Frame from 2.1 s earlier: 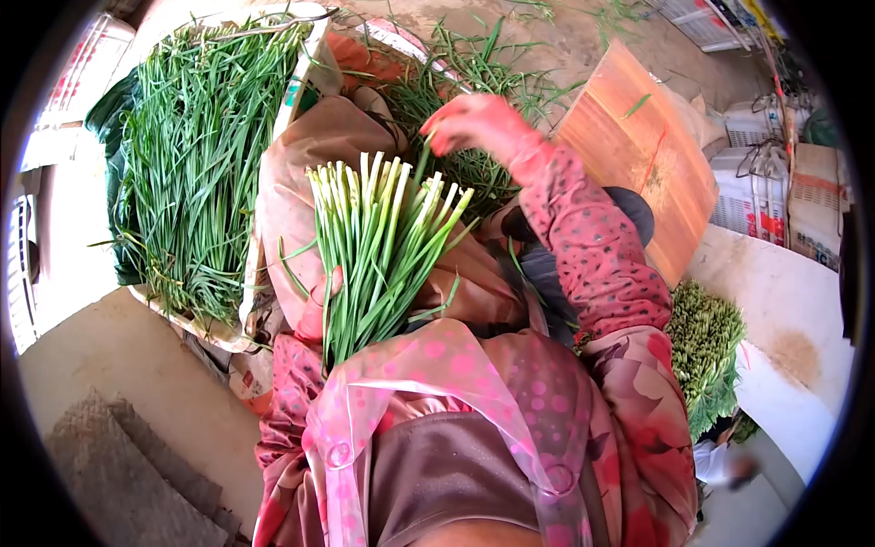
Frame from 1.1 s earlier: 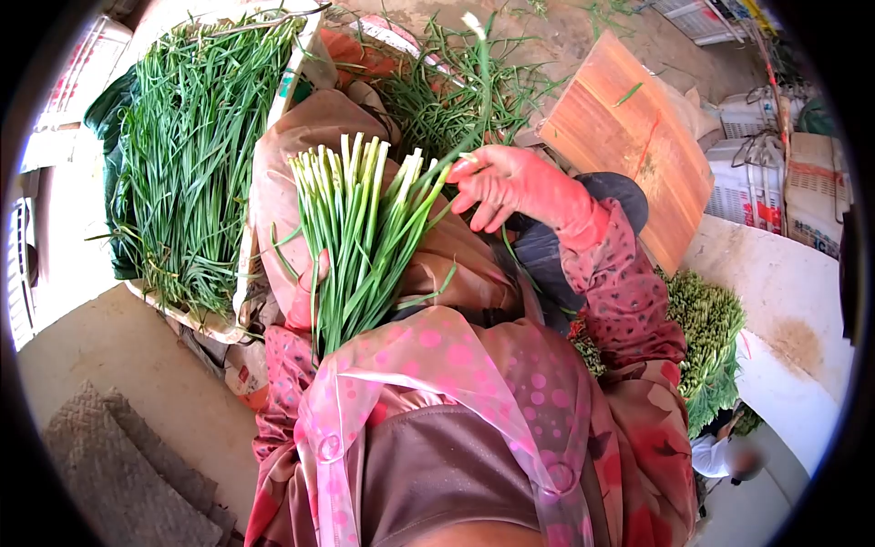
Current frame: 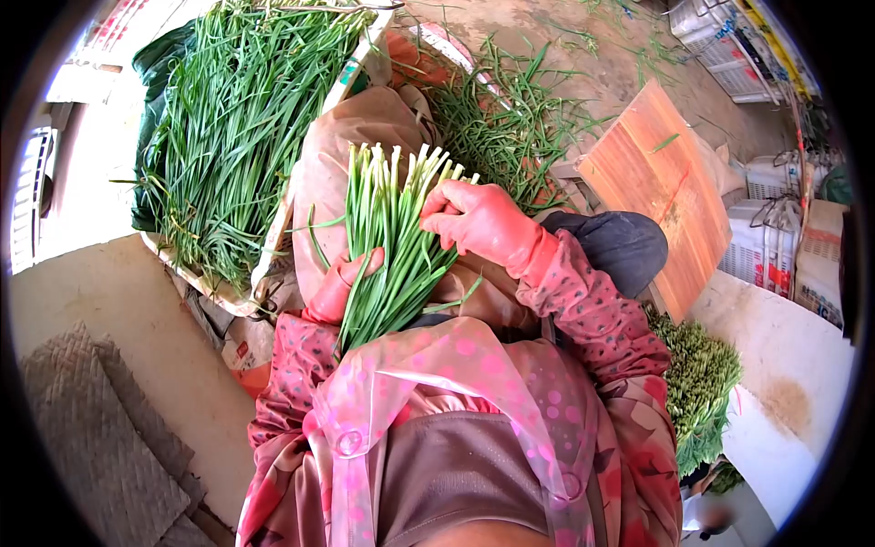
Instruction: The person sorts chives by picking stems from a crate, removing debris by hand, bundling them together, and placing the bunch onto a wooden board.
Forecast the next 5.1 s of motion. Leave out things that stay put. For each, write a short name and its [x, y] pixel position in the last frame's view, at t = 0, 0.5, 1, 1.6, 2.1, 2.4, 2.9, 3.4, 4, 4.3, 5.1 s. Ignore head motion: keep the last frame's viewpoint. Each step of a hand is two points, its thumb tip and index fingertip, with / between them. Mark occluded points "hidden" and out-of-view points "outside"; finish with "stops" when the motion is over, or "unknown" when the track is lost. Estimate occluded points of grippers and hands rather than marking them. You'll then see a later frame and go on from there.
bunch of cleaned chives with white ends: [394, 243] [402, 242] [414, 229] [421, 242] [432, 246] [424, 251] [419, 255] stops
left hand: [376, 249]/[394, 240] [377, 247]/[400, 235] [389, 235]/[412, 233] [403, 226]/[413, 217] [433, 184]/[428, 188] [407, 150]/[405, 167] [462, 186]/[459, 160] [450, 197]/[442, 189] [451, 173]/[451, 162] [469, 74]/[461, 52] [508, 99]/[502, 91]
right hand: [427, 224]/[427, 216] [420, 178]/[419, 135] [504, 177]/[471, 163] [441, 149]/[433, 148] [452, 154]/[441, 147] [463, 160]/[454, 157] [490, 149]/[482, 148] [490, 148]/[485, 148] [486, 155]/[483, 156] stops

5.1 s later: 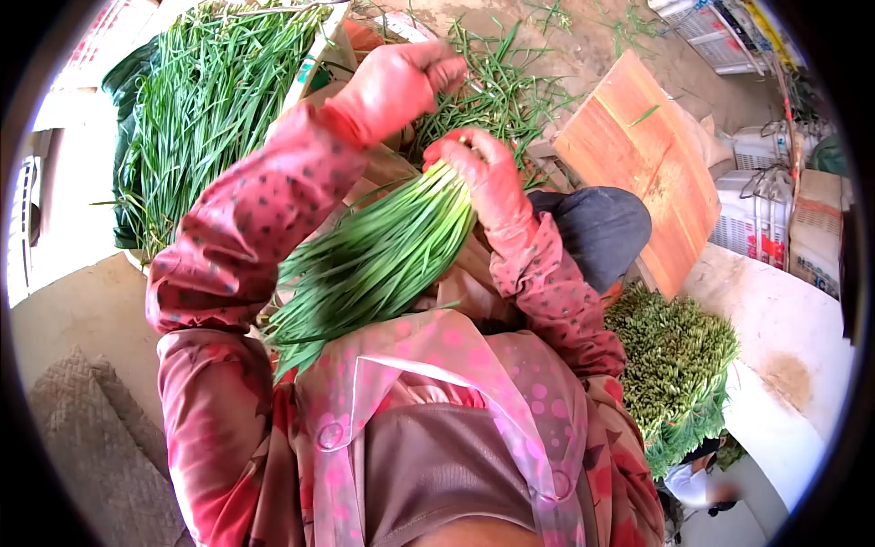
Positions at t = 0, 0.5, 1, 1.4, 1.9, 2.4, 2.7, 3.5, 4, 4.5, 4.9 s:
bunch of cleaned chives with white ends: [379, 257] [517, 32] [499, 59] [450, 99] [491, 106] [517, 304] [494, 291] [498, 253] stops
left hand: [463, 80]/[457, 73] [300, 99]/[281, 42] [492, 194]/[507, 202] [431, 133]/[490, 166] [494, 181]/[504, 194] [431, 308]/[475, 303] [447, 176]/[470, 258] [466, 265]/[483, 247] [442, 236]/[472, 222] [414, 150]/[417, 142] [484, 202]/[508, 191]
right hand: [445, 144]/[439, 149] outside outside [415, 221]/[407, 199] [387, 271]/[376, 255] [515, 332]/[489, 285] [495, 316]/[485, 285] [514, 281]/[483, 258] [508, 284]/[486, 262] [498, 302]/[481, 265] [503, 293]/[487, 262]

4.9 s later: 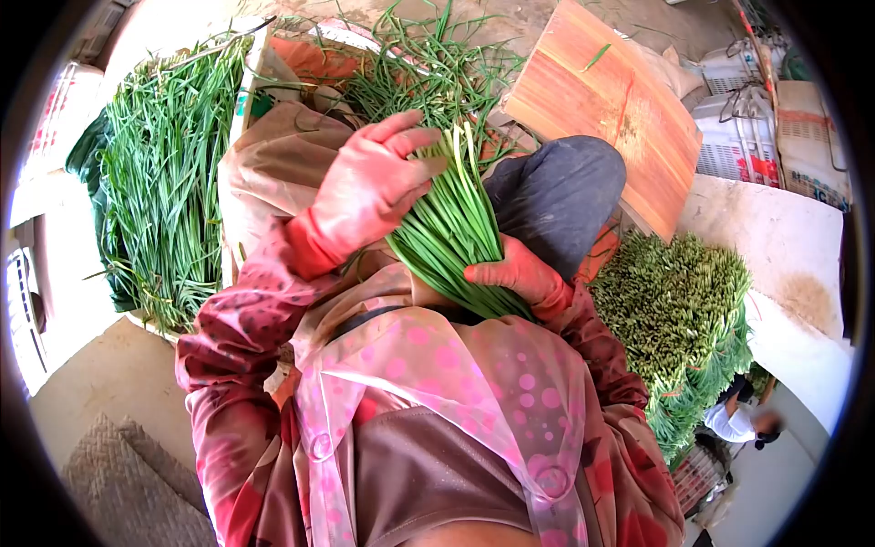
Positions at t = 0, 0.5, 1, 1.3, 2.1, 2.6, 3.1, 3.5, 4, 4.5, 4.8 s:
left hand: [422, 183]/[441, 166] [422, 161]/[446, 144] [413, 140]/[430, 119] [440, 169]/[464, 159] [449, 170]/[448, 161] [399, 134]/[428, 116] [424, 175]/[447, 167] [433, 172]/[440, 167] [426, 180]/[439, 169] [454, 211]/[457, 192] [357, 80]/[341, 73]

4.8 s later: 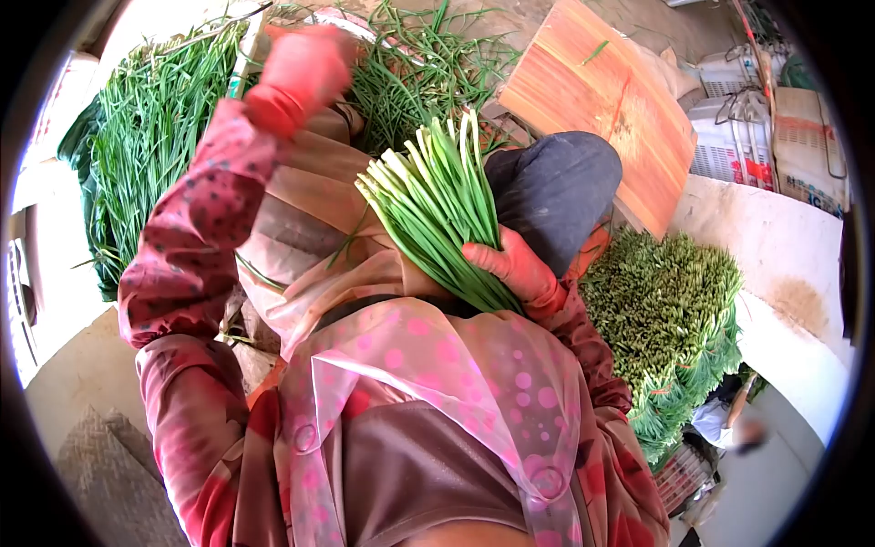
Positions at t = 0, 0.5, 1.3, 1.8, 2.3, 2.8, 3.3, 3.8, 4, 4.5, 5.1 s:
bunch of cleaned chives with white ends: [444, 223] [451, 227] [450, 226] [442, 225] [472, 218] [467, 222] [449, 159] [398, 179] [384, 171] [427, 191] [439, 200]
left hand: [351, 66]/[335, 59] [443, 171]/[468, 158] [452, 175]/[453, 165] [408, 113]/[412, 97] [409, 174]/[438, 152] [339, 115]/[328, 116] [406, 138]/[436, 127] [340, 131]/[403, 88] [340, 130]/[397, 93] [332, 130]/[448, 92] [357, 126]/[411, 107]
right hand: [466, 248]/[445, 224] [495, 216]/[455, 223] [478, 247]/[450, 231] [456, 267]/[442, 231] [477, 249]/[461, 220] [477, 250]/[464, 224] [439, 188]/[469, 136] [407, 201]/[456, 117] [382, 245]/[439, 131] [460, 250]/[405, 236] [354, 87]/[357, 60]

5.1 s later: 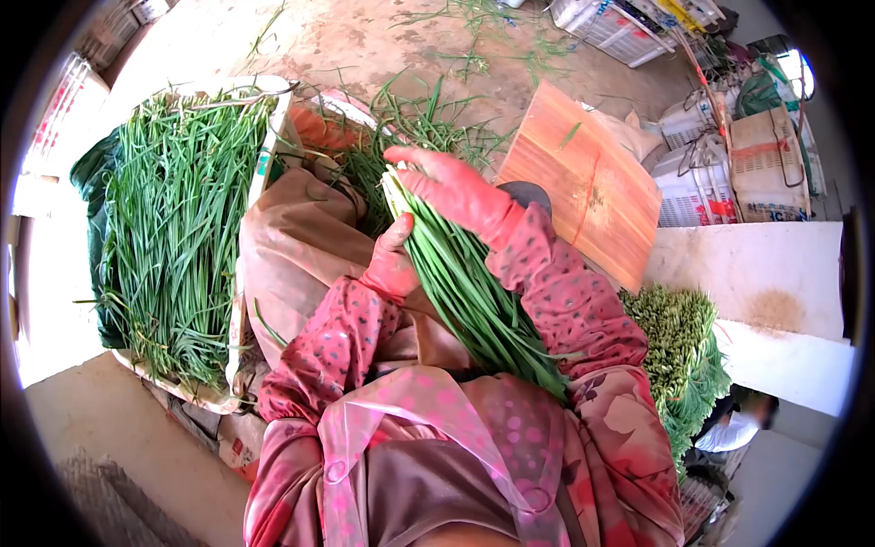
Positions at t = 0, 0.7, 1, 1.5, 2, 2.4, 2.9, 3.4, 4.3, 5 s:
bunch of cleaned chives with white ends: [461, 280] [433, 254] [423, 271] [429, 275] [429, 278] [435, 278] [434, 269] [426, 268] [449, 249] [468, 271]
left hand: [394, 217]/[436, 203] [379, 214]/[429, 195] [387, 220]/[425, 196] [407, 218]/[427, 202] [415, 223]/[430, 206] [410, 223]/[432, 211] [396, 224]/[431, 204] [399, 220]/[422, 204] [416, 192]/[406, 172] [420, 212]/[479, 202]
right hand: [397, 185]/[392, 158] [418, 293]/[411, 274] [419, 241]/[427, 231] [410, 203]/[420, 195] [425, 191]/[428, 204] outside [433, 131]/[427, 114] [440, 235]/[424, 249] [470, 288]/[492, 229] [505, 304]/[445, 297]

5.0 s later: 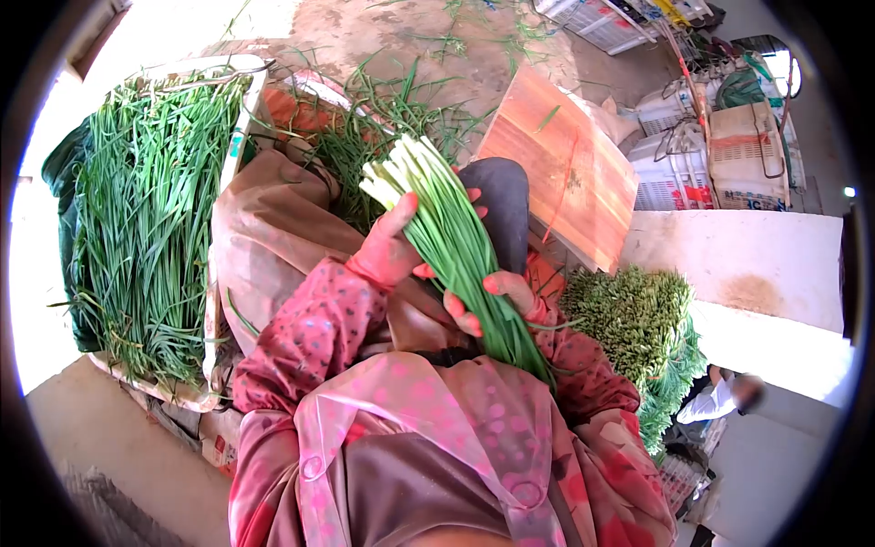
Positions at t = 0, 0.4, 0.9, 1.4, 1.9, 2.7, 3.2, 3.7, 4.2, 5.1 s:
bunch of cleaned chives with white ends: [457, 250] [476, 225] [627, 167] [576, 167] [550, 188] stops
bunch of untrimmed green chives: hidden hidden hidden hidden hidden [140, 269] [138, 264] [110, 268] [148, 278] [141, 280]
left hand: [406, 190]/[465, 181] [449, 174]/[467, 176] [547, 220]/[546, 215] [429, 229]/[428, 227] [222, 287]/[221, 271] [154, 345]/[113, 327] [146, 343]/[114, 323] [120, 345]/[110, 343] [176, 344]/[141, 338] [184, 333]/[187, 330]
right hand: [493, 284]/[430, 279] [445, 278]/[493, 215] [616, 187]/[627, 163] [568, 178]/[574, 166] [512, 124]/[512, 92] [348, 220]/[331, 197] [309, 220]/[294, 196] [166, 370]/[175, 353] [161, 310]/[166, 318] [150, 316]/[157, 320]

